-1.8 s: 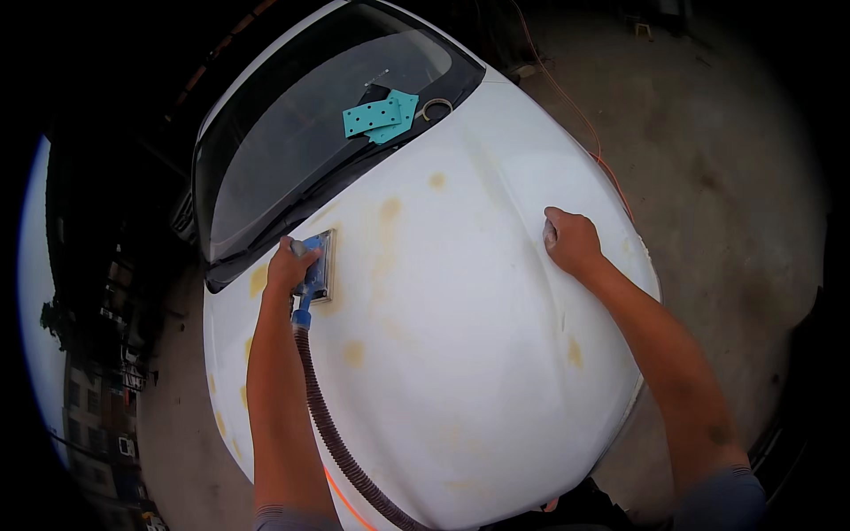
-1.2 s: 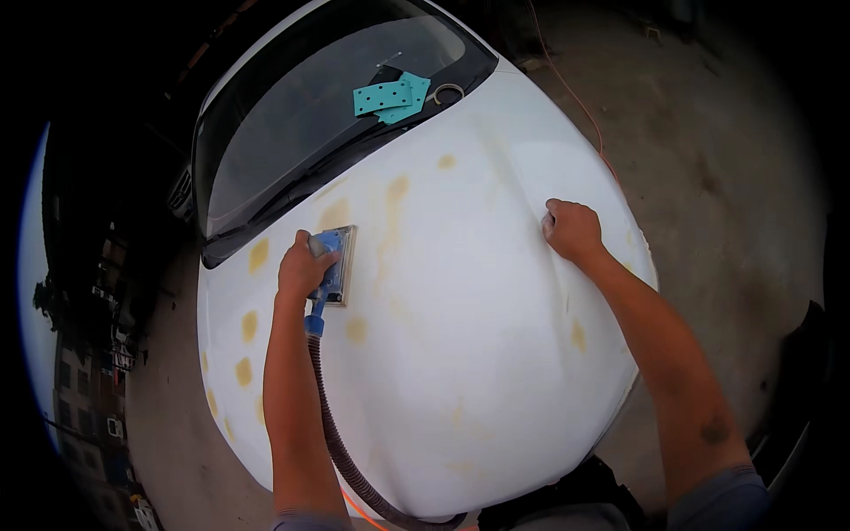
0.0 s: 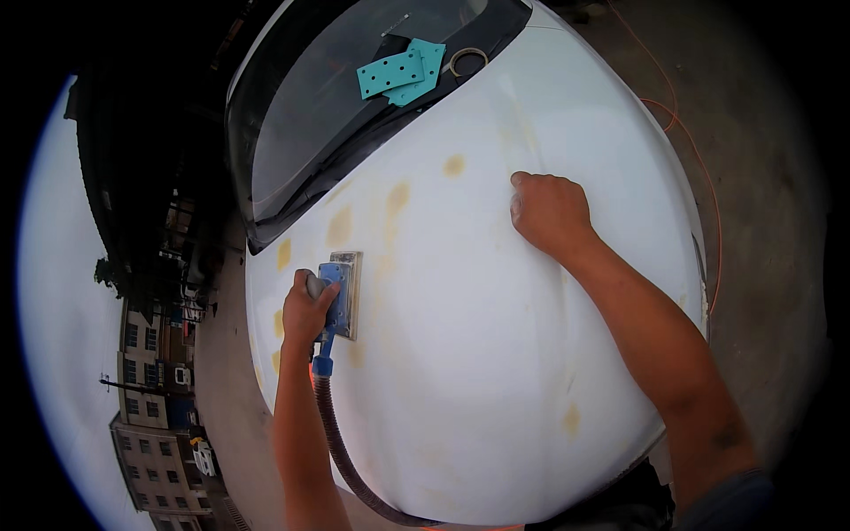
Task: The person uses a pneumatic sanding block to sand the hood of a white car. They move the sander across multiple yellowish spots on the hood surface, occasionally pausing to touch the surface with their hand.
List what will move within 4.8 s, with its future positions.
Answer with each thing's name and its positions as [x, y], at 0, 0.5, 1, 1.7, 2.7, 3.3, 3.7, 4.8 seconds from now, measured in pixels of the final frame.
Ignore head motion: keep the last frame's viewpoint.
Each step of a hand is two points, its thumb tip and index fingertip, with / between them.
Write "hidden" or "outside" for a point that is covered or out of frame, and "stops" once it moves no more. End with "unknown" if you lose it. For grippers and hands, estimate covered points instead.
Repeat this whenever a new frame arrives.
blue pneumatic sander with hose: [340, 295] [329, 270] [329, 279] [333, 301] [311, 298] [331, 288] [330, 289] [308, 284]
left hand: [333, 281]/[309, 273] [325, 258]/[302, 251] [322, 269]/[302, 262] [326, 293]/[306, 287] [304, 287]/[285, 282] [323, 276]/[303, 271] [320, 280]/[299, 276] [303, 271]/[284, 268]

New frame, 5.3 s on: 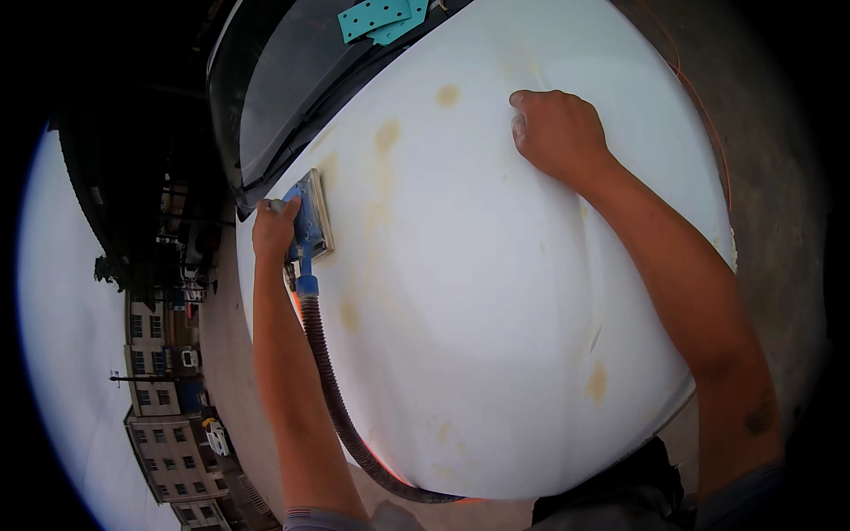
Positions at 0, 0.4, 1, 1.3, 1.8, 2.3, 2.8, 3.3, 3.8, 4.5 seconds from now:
blue pneumatic sander with hose: [308, 218] [311, 221] [315, 206] [301, 205] [304, 203] [300, 241] [309, 218] [317, 229] [316, 239] [310, 233]
left hand: [298, 200]/[273, 203] [297, 201]/[272, 203] [304, 190]/[279, 193] [289, 188]/[266, 192] [296, 184]/[272, 186] [288, 229]/[271, 230] [303, 207]/[280, 205] [309, 217]/[287, 210] [306, 228]/[287, 226] [301, 222]/[281, 218]
right hand: [527, 120]/[538, 129] [531, 118]/[539, 126] [511, 111]/[517, 117] [503, 118]/[508, 122] [499, 114]/[505, 115] [501, 118]/[509, 123] stops

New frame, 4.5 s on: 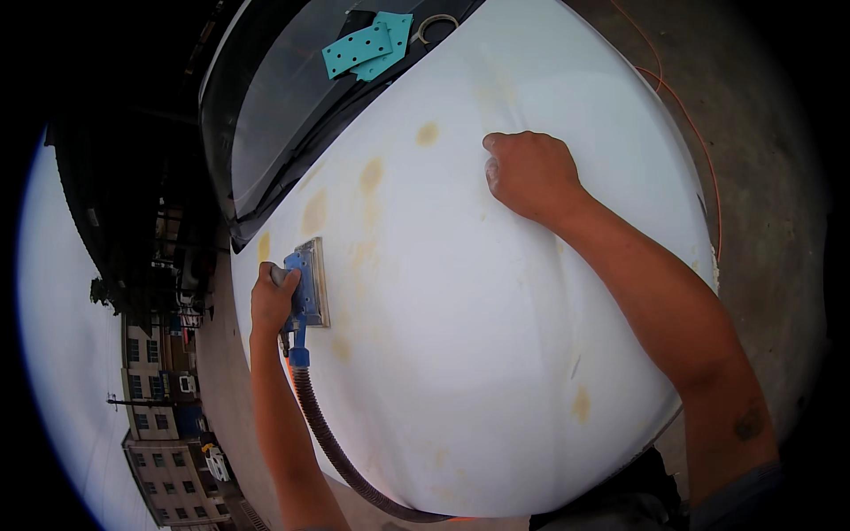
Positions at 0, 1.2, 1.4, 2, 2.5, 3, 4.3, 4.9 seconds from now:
right hand: [499, 164]/[508, 170] [505, 161]/[514, 165] [495, 169]/[503, 175] [501, 163]/[508, 165] [504, 162]/[507, 160] [505, 163]/[504, 152] [497, 169]/[505, 173] [491, 167]/[495, 166]

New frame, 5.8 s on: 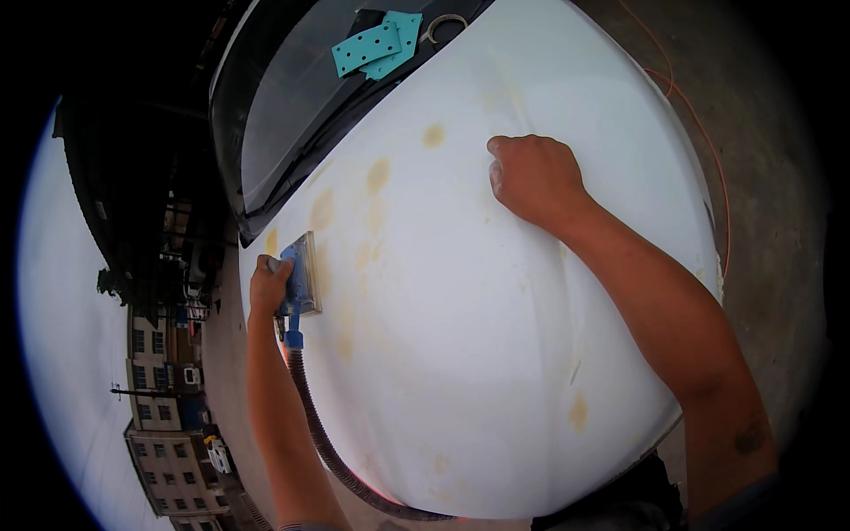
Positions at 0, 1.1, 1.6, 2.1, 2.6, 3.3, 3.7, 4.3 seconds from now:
blue pneumatic sander with hose: [299, 276] [323, 265] [318, 231] [306, 226] [297, 225] [321, 215] [320, 224] [301, 232]
left hand: [291, 263]/[274, 262] [315, 254]/[294, 250] [310, 213]/[283, 208] [295, 206]/[272, 204] [287, 203]/[265, 203] [312, 200]/[286, 195] [312, 206]/[286, 201] [297, 209]/[272, 207]
right hand: [502, 167]/[512, 170] [513, 159]/[523, 166] [511, 167]/[521, 174] [502, 177]/[512, 181] [492, 179]/[501, 183] [506, 168]/[515, 173] [497, 162]/[506, 168] [500, 175]/[510, 180]

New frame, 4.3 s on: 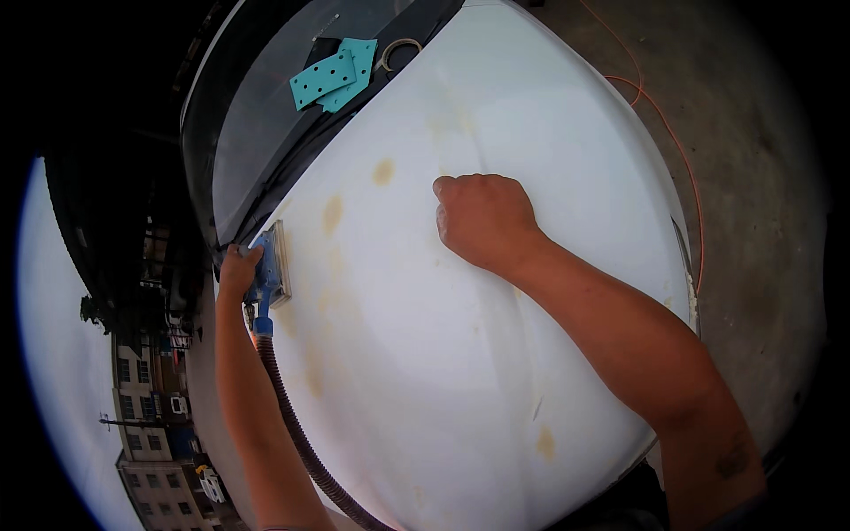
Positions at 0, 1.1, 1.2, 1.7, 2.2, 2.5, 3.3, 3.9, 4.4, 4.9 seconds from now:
blue pneumatic sander with hose: [271, 265] [292, 240] [287, 247] [282, 249] [281, 239] [288, 240] [271, 230] [280, 232] [284, 229] [283, 241]
left hand: [265, 243]/[242, 240] [282, 222]/[256, 218] [278, 227]/[252, 222] [271, 234]/[249, 231] [273, 223]/[249, 218] [277, 223]/[252, 218] [264, 209]/[241, 208] [270, 216]/[249, 214] [274, 214]/[251, 210] [271, 225]/[250, 224]

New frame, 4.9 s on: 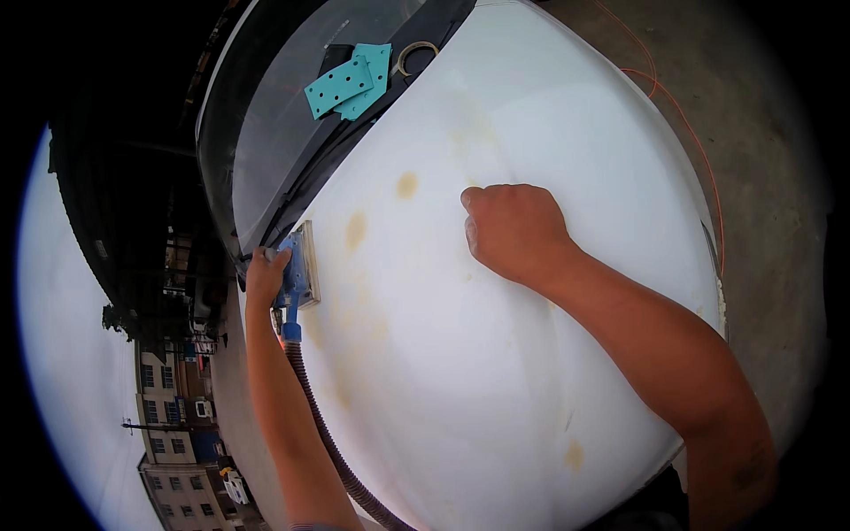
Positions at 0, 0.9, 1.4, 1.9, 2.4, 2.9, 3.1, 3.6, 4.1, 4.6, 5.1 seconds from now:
blue pneumatic sander with hose: [299, 265] [303, 245] [300, 251] [290, 251] [289, 254] [282, 267] [286, 266] [283, 259] [294, 255] [301, 250] [303, 251]
left hand: [285, 250]/[263, 250] [292, 230]/[268, 225] [290, 232]/[268, 230] [281, 233]/[258, 233] [279, 241]/[259, 239] [275, 251]/[256, 248] [275, 249]/[257, 246] [275, 238]/[254, 237] [284, 242]/[262, 238] [289, 234]/[268, 232] [292, 232]/[272, 229]

